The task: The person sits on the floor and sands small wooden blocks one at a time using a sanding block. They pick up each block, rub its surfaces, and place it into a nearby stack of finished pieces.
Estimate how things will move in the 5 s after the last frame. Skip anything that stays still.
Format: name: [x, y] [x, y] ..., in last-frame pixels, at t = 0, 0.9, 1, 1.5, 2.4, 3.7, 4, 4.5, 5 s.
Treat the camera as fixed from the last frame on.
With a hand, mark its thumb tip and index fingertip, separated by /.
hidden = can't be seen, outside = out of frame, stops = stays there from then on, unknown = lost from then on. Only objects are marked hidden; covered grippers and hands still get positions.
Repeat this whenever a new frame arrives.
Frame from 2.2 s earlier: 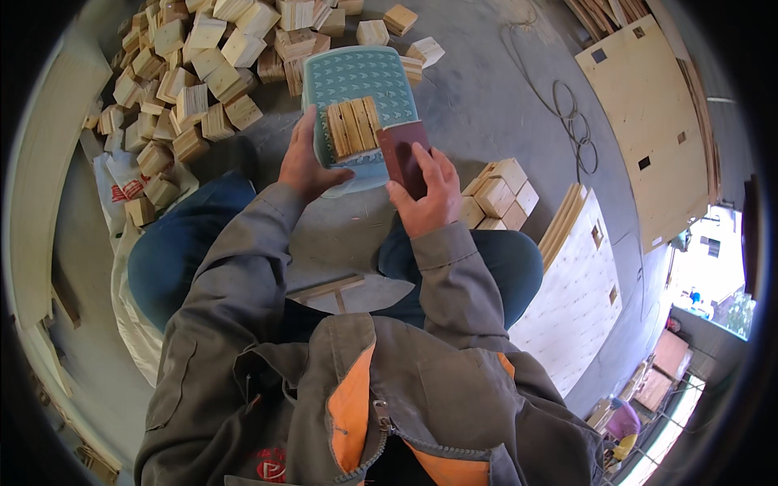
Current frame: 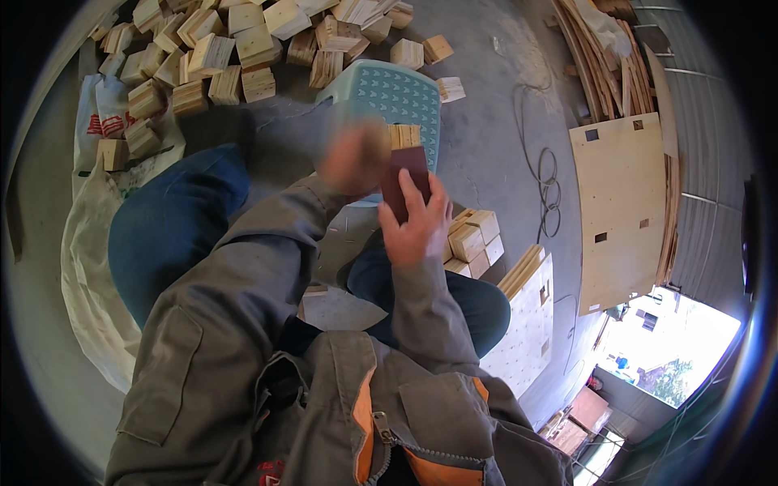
reddish-brown sanding block: [406, 181] [398, 181] [396, 143] [403, 177] [424, 172] [429, 213] [437, 231] [441, 224] [427, 206]
left hand: [384, 151]/[383, 136] [385, 167]/[377, 127] [387, 170]/[383, 123] [392, 166]/[381, 132] [381, 179]/[379, 123] [384, 178]/[379, 120] [382, 182]/[376, 117] [386, 167]/[386, 103] [373, 181]/[376, 111]
right hand: [383, 204]/[402, 169] [380, 208]/[394, 173] [379, 171]/[394, 136] [383, 205]/[399, 171] [405, 197]/[431, 164] [432, 220]/[436, 195] [441, 237]/[447, 212] [438, 232]/[449, 211] [410, 225]/[442, 199]

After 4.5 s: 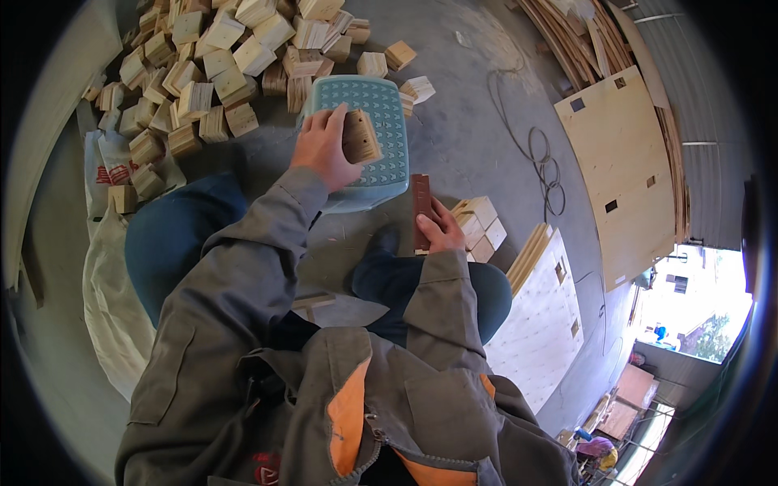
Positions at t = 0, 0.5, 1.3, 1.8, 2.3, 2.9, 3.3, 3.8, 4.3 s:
layered wooden block: [359, 137] [351, 152] [349, 152] [351, 150] [351, 152] stops
reddish-brown sanding block: [422, 210] [402, 193] [374, 130] [386, 168] [372, 119] [390, 190] [401, 192] [377, 112] [408, 180]
left hand: [356, 165]/[342, 109] [348, 181]/[337, 118] [342, 179]/[337, 127] stops
right hand: [419, 217]/[429, 197] [389, 214]/[414, 184] [361, 153]/[377, 122] [373, 193]/[391, 160] [362, 142]/[376, 112] [379, 214]/[398, 181] [387, 213]/[410, 183] [367, 131]/[383, 106] [396, 189]/[416, 169]

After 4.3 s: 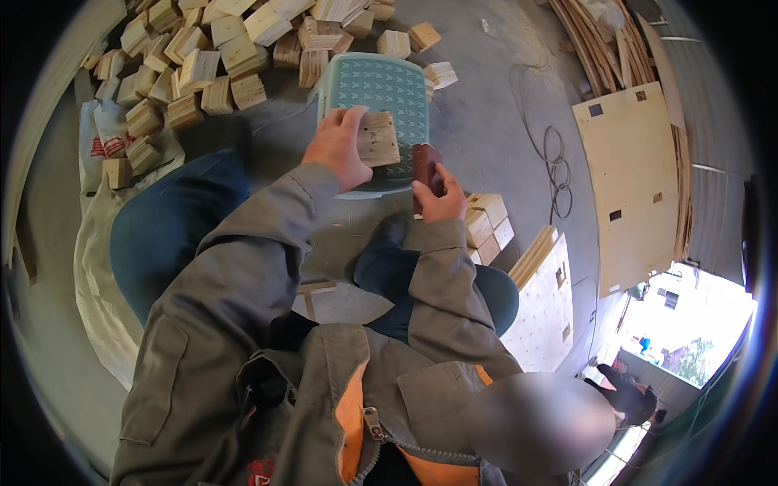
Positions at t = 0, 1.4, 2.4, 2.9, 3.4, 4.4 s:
layered wooden block: [377, 140] [357, 153] [378, 209] [466, 189] [492, 267] [438, 238]
reddish-brown sanding block: [427, 175] [400, 150] stops
left hand: [362, 166]/[361, 111] [361, 181]/[329, 122] [377, 246]/[391, 198] [374, 222]/[368, 141] [301, 164]/[293, 129] [306, 202]/[305, 172]
right hand: [413, 182]/[436, 163] [403, 187]/[414, 163] [382, 228]/[394, 193] [489, 235]/[482, 199] [496, 281]/[491, 274] [419, 242]/[405, 244]

